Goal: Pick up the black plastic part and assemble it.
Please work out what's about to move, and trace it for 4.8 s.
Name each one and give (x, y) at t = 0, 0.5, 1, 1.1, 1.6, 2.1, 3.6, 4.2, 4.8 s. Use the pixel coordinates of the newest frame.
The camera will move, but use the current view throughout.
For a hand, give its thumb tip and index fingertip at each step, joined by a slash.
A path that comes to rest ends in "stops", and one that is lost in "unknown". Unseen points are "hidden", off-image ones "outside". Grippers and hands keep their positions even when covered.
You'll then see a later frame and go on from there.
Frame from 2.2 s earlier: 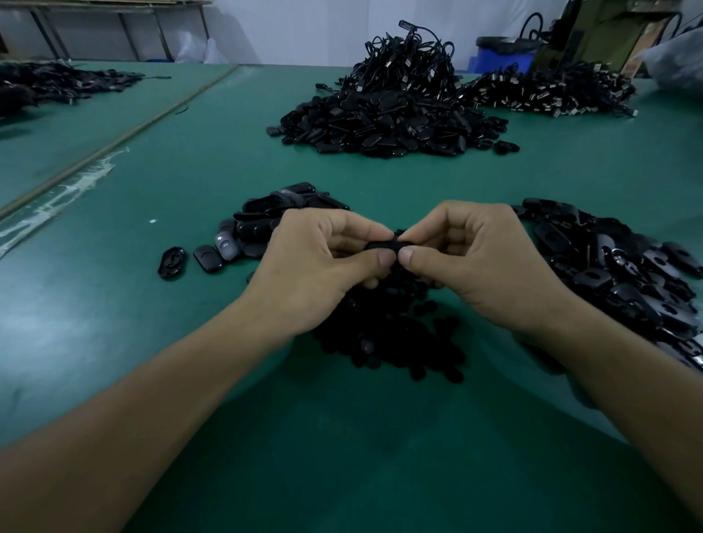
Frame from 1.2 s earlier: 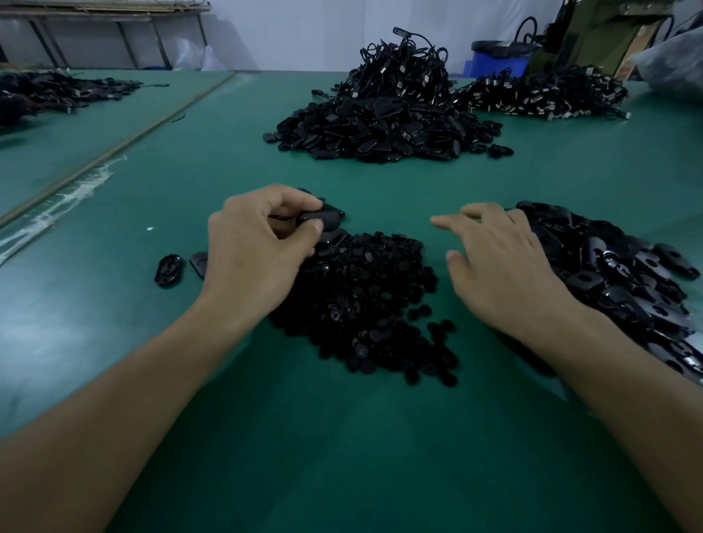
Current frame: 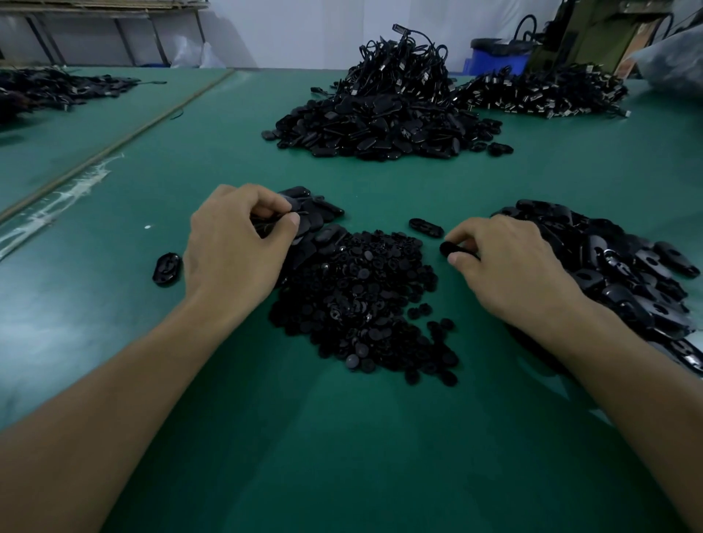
black oval plastic shell: (456, 251) (398, 235) (383, 237) (383, 238) (358, 227) (363, 228) (367, 236) (381, 235) (372, 247)
left hand: (295, 210)/(293, 210) (382, 224)/(377, 239) (370, 238)/(369, 225) (364, 236)/(369, 225) (346, 229)/(353, 212) (357, 236)/(357, 221) (359, 243)/(360, 227) (381, 252)/(382, 228) (374, 257)/(381, 236)
right hand: (450, 250)/(445, 241) (389, 241)/(399, 243) (390, 241)/(393, 225) (394, 238)/(393, 225) (400, 256)/(400, 264) (394, 281)/(392, 287) (393, 233)/(392, 229) (389, 245)/(389, 239) (388, 253)/(372, 240)

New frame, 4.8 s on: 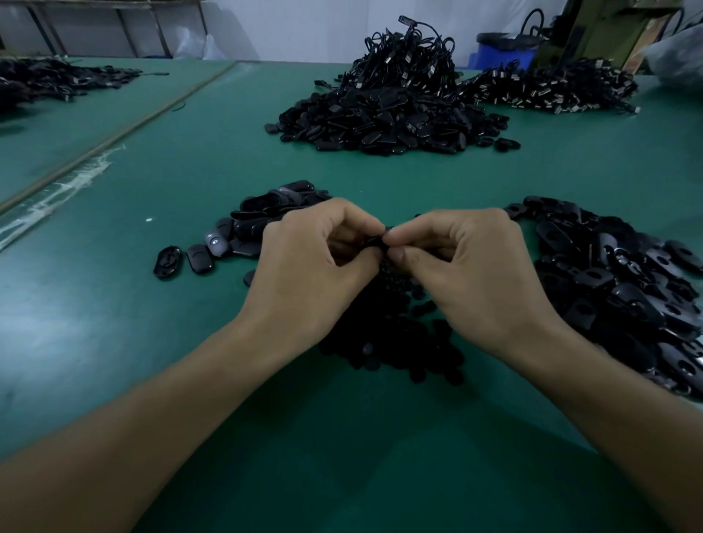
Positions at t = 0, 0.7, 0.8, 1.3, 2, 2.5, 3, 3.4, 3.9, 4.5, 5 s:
black oval plastic shell: (378, 243) (380, 241) (381, 242) (384, 251) (343, 218) (289, 212) hidden hidden hidden hidden hidden
black oval plastic shell: (428, 221) (428, 221) (428, 221) (428, 221) (428, 221) (437, 232) (406, 225) (401, 230) (387, 229) (381, 235) (348, 217)
left hand: (379, 252)/(387, 231) (387, 252)/(389, 222) (390, 256)/(384, 224) (390, 264)/(386, 243) (340, 220)/(343, 202) (300, 210)/(288, 198) (359, 202)/(357, 232) (388, 230)/(383, 229) (377, 243)/(373, 217) (391, 237)/(393, 233) (352, 205)/(354, 210)
right hand: (394, 248)/(377, 235) (396, 245)/(385, 232) (395, 249)/(390, 238) (395, 258)/(398, 251) (452, 232)/(424, 196) (447, 238)/(441, 244) (422, 231)/(407, 222) (415, 228)/(400, 219) (395, 229)/(397, 213) (397, 233)/(378, 208) (386, 281)/(397, 286)

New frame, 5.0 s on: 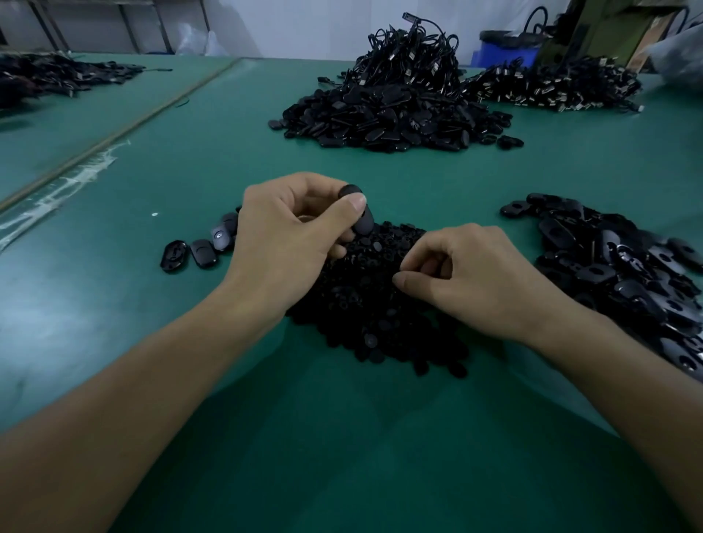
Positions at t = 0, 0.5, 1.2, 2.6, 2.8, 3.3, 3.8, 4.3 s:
black oval plastic shell: (356, 210) (365, 228) (356, 212) (365, 217) (368, 217) (370, 219) (386, 224) (390, 229)
left hand: (357, 200)/(359, 205) (357, 203)/(358, 207) (349, 206)/(344, 199) (355, 214)/(349, 208) (358, 215)/(352, 209) (362, 217)/(353, 211) (377, 235)/(367, 222) (391, 244)/(384, 225)
right hand: (390, 276)/(401, 281) (395, 266)/(397, 274) (420, 249)/(408, 251) (396, 240)/(408, 249) (396, 239)/(406, 247) (406, 237)/(393, 242) (403, 233)/(404, 219) (399, 235)/(401, 227)

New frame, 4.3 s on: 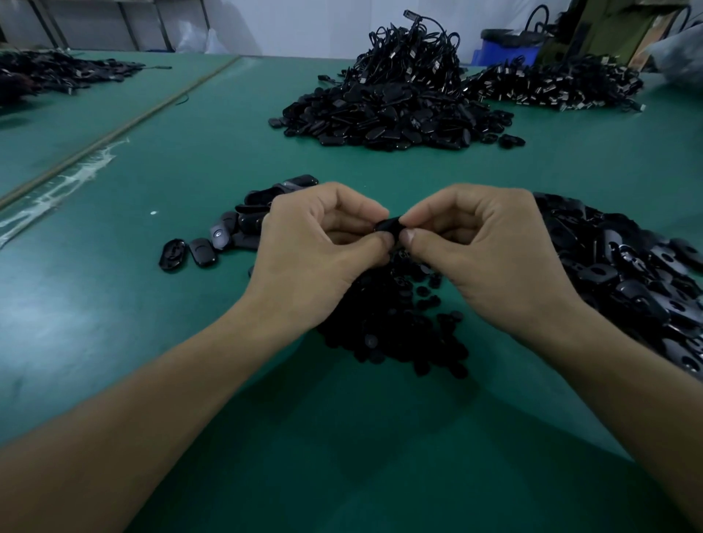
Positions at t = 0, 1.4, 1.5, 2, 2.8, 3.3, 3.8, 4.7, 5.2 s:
black oval plastic shell: (390, 227) (383, 230) (383, 233) (383, 236) (306, 195) (306, 208) hidden hidden hidden
left hand: (391, 243)/(384, 223) (388, 242)/(390, 210) (389, 244)/(386, 209) (387, 250)/(382, 232) (305, 198)/(312, 179) (304, 207)/(301, 202) (300, 202)/(295, 200) (388, 232)/(390, 216) (370, 224)/(378, 209)
right hand: (399, 234)/(401, 225) (396, 236)/(388, 219) (395, 242)/(390, 225) (396, 245)/(399, 239) (480, 245)/(484, 234) (477, 239)/(496, 234) (501, 247)/(496, 233) (395, 244)/(394, 224) (406, 227)/(402, 220)

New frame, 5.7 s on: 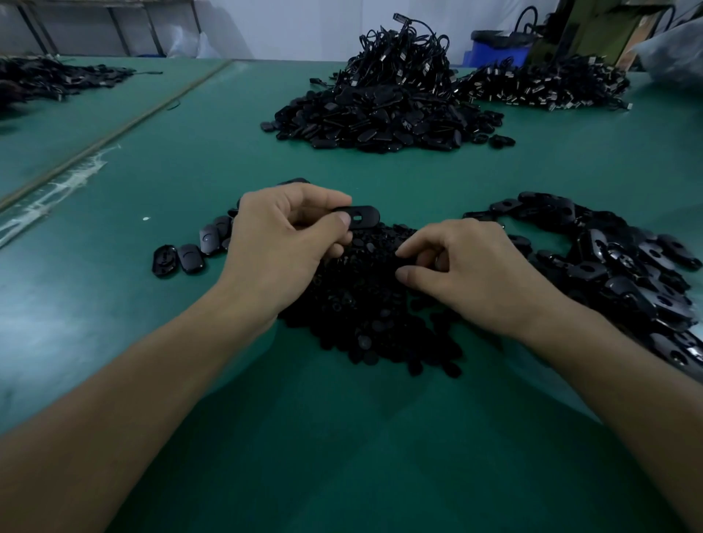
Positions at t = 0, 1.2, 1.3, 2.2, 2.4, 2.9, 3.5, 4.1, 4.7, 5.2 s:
black oval plastic shell: (357, 217) (364, 227) (364, 229) (380, 223) (381, 221) (379, 238) (377, 230) (381, 237) (373, 235) (298, 201)
left hand: (344, 218)/(349, 208) (351, 231)/(357, 218) (352, 233)/(358, 219) (377, 232)/(384, 213) (378, 231)/(383, 212) (378, 250)/(389, 227) (383, 243)/(381, 216) (385, 252)/(385, 236) (368, 244)/(370, 233) (297, 199)/(289, 195)
right hand: (395, 271)/(393, 261) (393, 236)/(385, 227) (390, 236)/(386, 233) (390, 227)/(390, 221) (391, 228)/(392, 221) (384, 242)/(388, 236) (387, 239)/(381, 225) (392, 246)/(400, 243) (396, 232)/(384, 233) (492, 255)/(475, 234)

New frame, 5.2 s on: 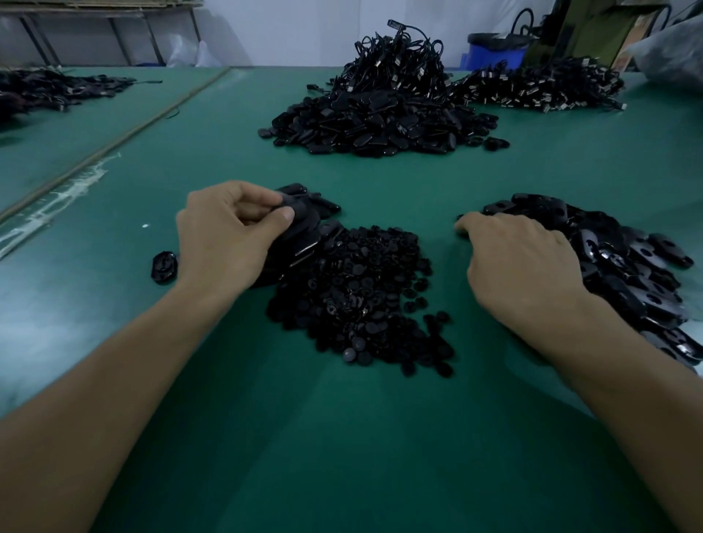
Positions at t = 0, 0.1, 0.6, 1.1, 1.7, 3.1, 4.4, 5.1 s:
black oval plastic shell: (461, 219) (463, 224) (470, 233) (460, 220) (460, 236) (375, 223) (356, 221) (363, 227)
left hand: (292, 205)/(283, 201) (291, 209)/(283, 207) (292, 201)/(293, 203) (372, 239)/(374, 248) (363, 230)/(363, 240) (368, 227)/(367, 221) (345, 221)/(342, 206) (354, 231)/(358, 215)
right hand: (484, 257)/(468, 236) (493, 254)/(472, 235) (460, 234)/(452, 219) (465, 220)/(451, 205) (447, 238)/(458, 226) (378, 231)/(384, 217) (397, 272)/(375, 270) (396, 261)/(378, 242)

